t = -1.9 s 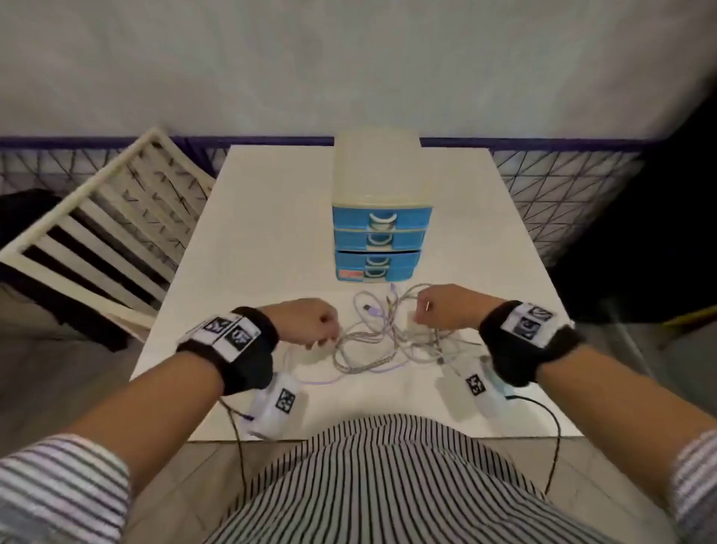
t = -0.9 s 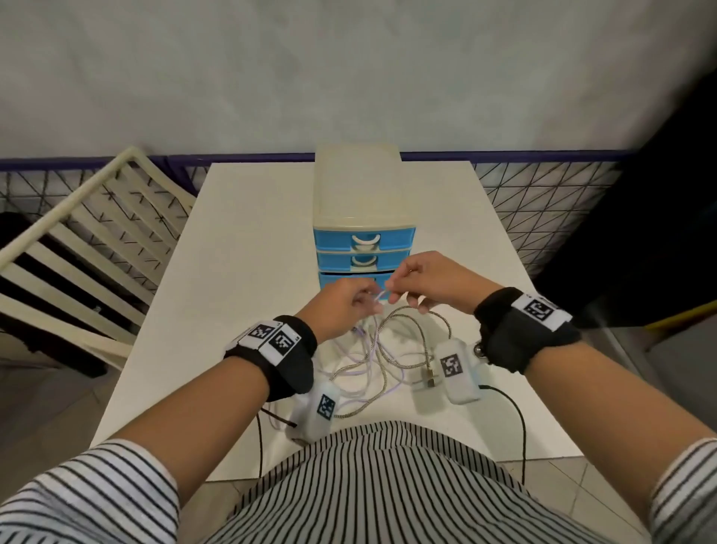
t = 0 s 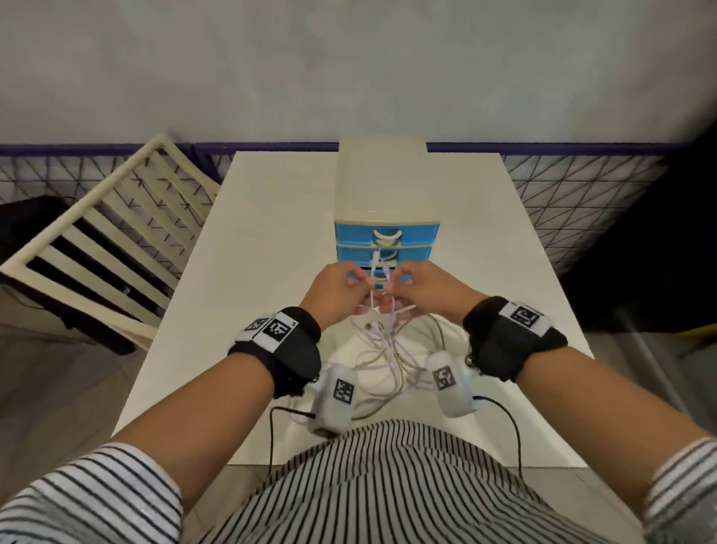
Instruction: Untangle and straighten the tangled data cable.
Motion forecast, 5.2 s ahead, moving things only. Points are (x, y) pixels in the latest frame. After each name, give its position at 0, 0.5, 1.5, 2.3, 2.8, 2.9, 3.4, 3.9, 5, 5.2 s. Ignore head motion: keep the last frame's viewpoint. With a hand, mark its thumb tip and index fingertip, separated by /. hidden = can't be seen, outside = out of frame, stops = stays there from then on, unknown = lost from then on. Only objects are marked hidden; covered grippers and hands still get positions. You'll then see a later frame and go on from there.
bunch of white, lilac and braided data cables: (387, 342) (380, 348) (374, 335) (367, 314) (373, 300) (365, 299) (370, 311) (369, 307) (367, 309) (384, 322)
left hand: (372, 278)/(369, 284) (376, 277)/(377, 278) (380, 256)/(384, 269) (374, 233)/(364, 240) (352, 283)/(354, 299) (342, 273)/(351, 297) (270, 340)/(250, 342) (299, 321)/(276, 333) (242, 350)/(245, 362) (291, 323)/(292, 298)
right hand: (385, 284)/(390, 288) (365, 297)/(372, 306) (374, 253)/(379, 258) (366, 225)/(346, 242) (396, 176)/(391, 200) (401, 172)/(397, 196) (451, 175)/(445, 199) (476, 161)/(464, 185) (495, 132)/(483, 159) (452, 145)/(442, 169)

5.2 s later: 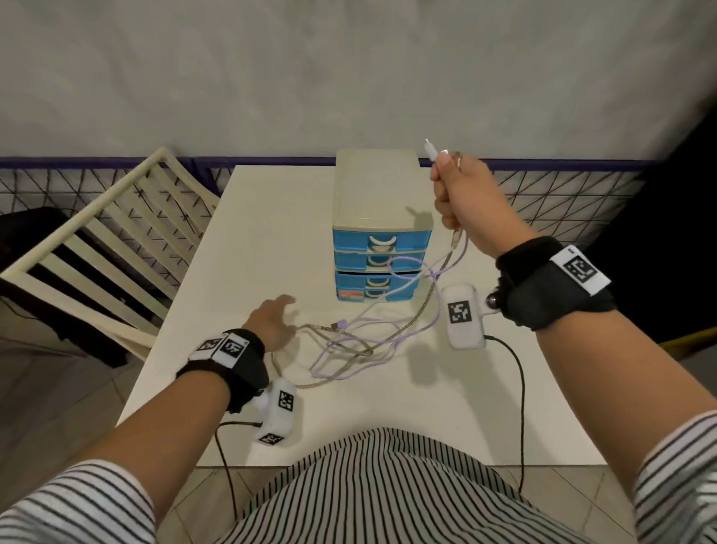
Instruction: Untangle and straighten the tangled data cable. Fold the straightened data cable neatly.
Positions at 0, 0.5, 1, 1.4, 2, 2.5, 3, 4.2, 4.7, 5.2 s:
bunch of white, lilac and braided data cables: (381, 320) (360, 293) (360, 297) (403, 287) (356, 286) (382, 278) (414, 231) (415, 271) (397, 290) (375, 232)
left hand: (290, 327)/(291, 302) (253, 356)/(252, 364) (225, 383)/(215, 356) (398, 235)/(404, 221) (293, 322)/(289, 335) (417, 220)/(420, 217) (415, 238)/(425, 257) (378, 265)/(381, 271) (380, 264)/(363, 217) (349, 232)/(350, 265)
right hand: (443, 156)/(433, 177) (473, 129)/(461, 150) (528, 114)/(516, 133) (445, 133)/(437, 152) (473, 132)/(464, 149) (414, 141)/(409, 164) (422, 164)/(414, 132) (404, 182)/(403, 206) (364, 230)/(358, 266) (410, 209)/(417, 231)

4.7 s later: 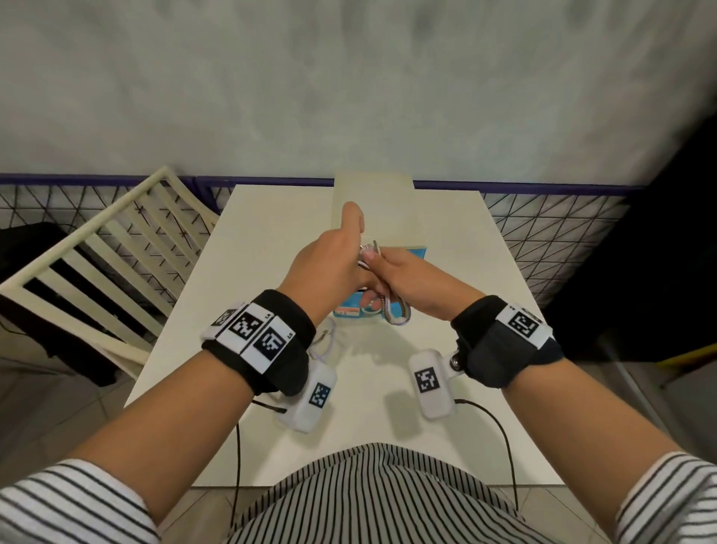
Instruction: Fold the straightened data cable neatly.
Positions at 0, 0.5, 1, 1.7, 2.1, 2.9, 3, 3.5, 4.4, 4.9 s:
bunch of white, lilac and braided data cables: (392, 305) (371, 249) (387, 300) (405, 273) (389, 284) (408, 223) (410, 221) (435, 199) (418, 220) (392, 249)
left hand: (376, 280)/(360, 235) (346, 249)/(347, 281) (384, 259)/(397, 266) (383, 284)/(374, 309) (386, 279)/(355, 246) (322, 303)/(332, 311) (321, 313)/(335, 313) (271, 329)/(277, 343) (323, 330)/(329, 328) (357, 221)/(367, 239)
right hand: (361, 247)/(355, 282) (405, 228)/(411, 249) (362, 221)/(351, 248) (417, 178)/(412, 207) (363, 232)/(367, 260) (409, 208)/(412, 228) (410, 206)/(414, 226) (440, 182)/(441, 201) (404, 207)/(407, 228) (369, 251)/(382, 270)

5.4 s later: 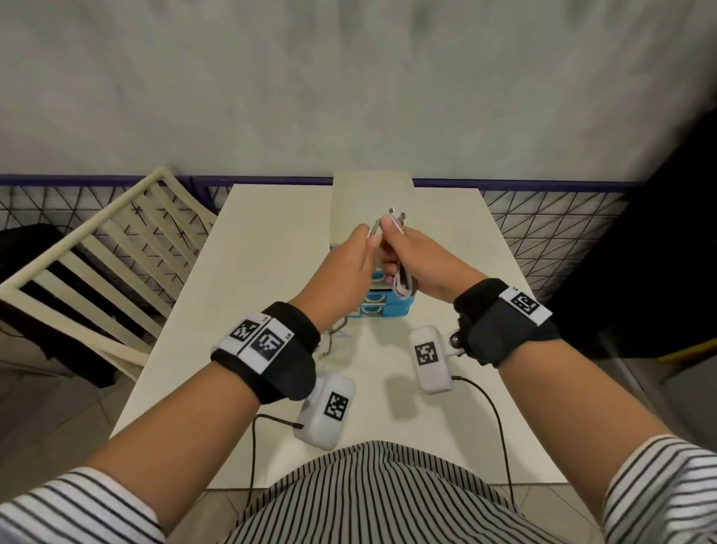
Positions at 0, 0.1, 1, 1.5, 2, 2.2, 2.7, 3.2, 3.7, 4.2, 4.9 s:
bunch of white, lilac and braided data cables: (400, 269) (396, 270) (401, 256) (411, 266) (392, 289) (400, 272) (408, 260) (413, 253) (421, 255) (421, 250) (382, 277)
left hand: (381, 233)/(374, 256) (387, 240)/(378, 257) (408, 276)/(405, 299) (371, 285)/(364, 289) (382, 283)/(354, 248) (361, 276)/(350, 262) (303, 296)/(304, 287) (300, 258)/(320, 262) (276, 305)/(275, 321) (357, 274)/(352, 299) (380, 270)/(380, 281)
right hand: (380, 212)/(380, 252) (385, 204)/(371, 260) (407, 186)/(395, 213) (381, 216)/(378, 239) (353, 274)/(363, 298) (370, 261)/(375, 276) (383, 258)/(393, 276) (390, 248)/(399, 264) (394, 250)/(405, 264) (392, 240)/(398, 258) (347, 237)/(345, 255)

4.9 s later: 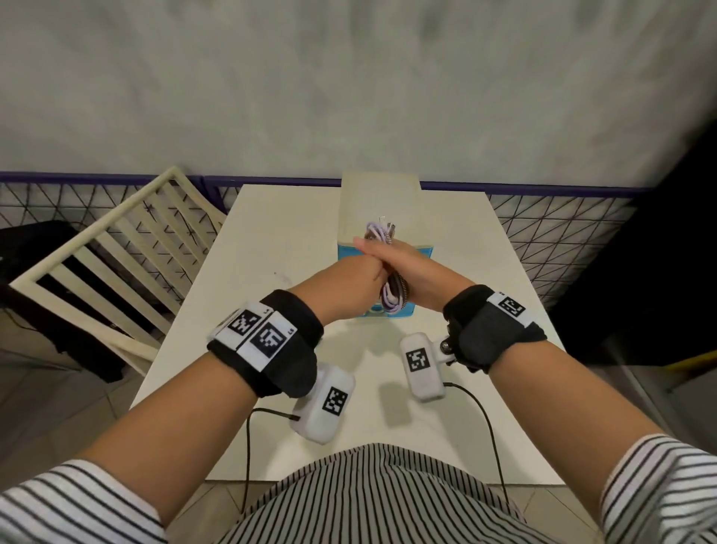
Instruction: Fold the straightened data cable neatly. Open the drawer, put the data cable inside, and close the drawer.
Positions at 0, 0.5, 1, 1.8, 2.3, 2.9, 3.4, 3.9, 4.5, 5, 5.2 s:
bunch of white, lilac and braided data cables: (389, 275) (404, 214) (419, 241) (398, 273) (385, 278) (371, 291) (374, 290) (382, 268) (407, 235) (381, 257) (380, 258)
blue plastic drawer with white handle: (385, 255) (385, 255) (385, 255) (385, 255) (385, 255) (385, 255) (385, 255) (385, 255) (389, 292) (384, 297) (385, 298)
left hand: (387, 268)/(387, 279) (392, 245)/(393, 270) (372, 276)/(373, 297) (388, 287)/(386, 275) (373, 303)/(363, 196) (352, 294)/(356, 279) (375, 307)/(366, 295) (339, 249)/(356, 234) (329, 268)/(351, 288) (330, 273)/(352, 292) (329, 273)/(354, 293)
right hand: (356, 235)/(353, 253) (382, 194)/(382, 214) (403, 191)/(405, 209) (364, 274)/(357, 273) (355, 270)/(361, 279) (354, 320)/(361, 298) (389, 292)/(387, 283) (398, 276)/(391, 267) (427, 265)/(427, 267) (394, 261)/(403, 256) (390, 269)/(405, 261)

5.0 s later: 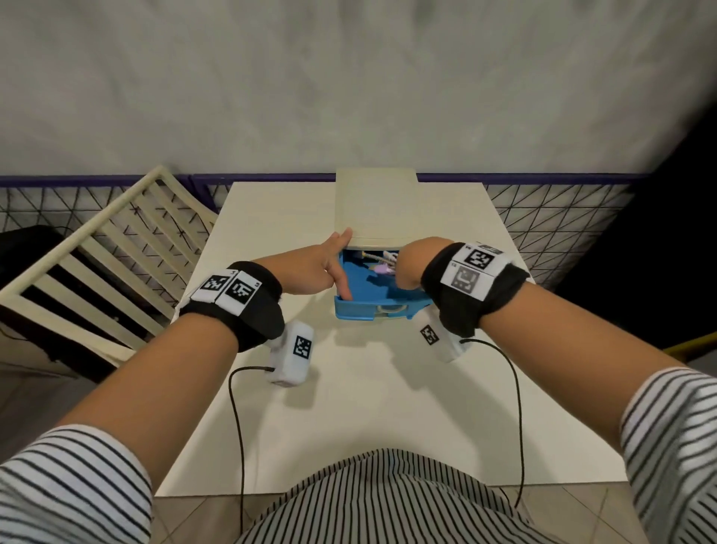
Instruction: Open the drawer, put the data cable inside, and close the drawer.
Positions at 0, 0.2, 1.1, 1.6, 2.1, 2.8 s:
blue plastic drawer with white handle: (387, 307) (387, 308) (384, 310) (382, 307) (381, 274) (383, 259)
left hand: (327, 279)/(351, 298) (327, 280)/(353, 299) (351, 300)/(356, 289) (360, 309)/(351, 300) (357, 267)/(360, 236) (359, 252)/(359, 246)
right hand: (394, 266)/(402, 258) (390, 273)/(404, 263) (358, 251)/(375, 270) (385, 299)/(398, 257) (396, 276)/(400, 238) (411, 249)/(404, 247)

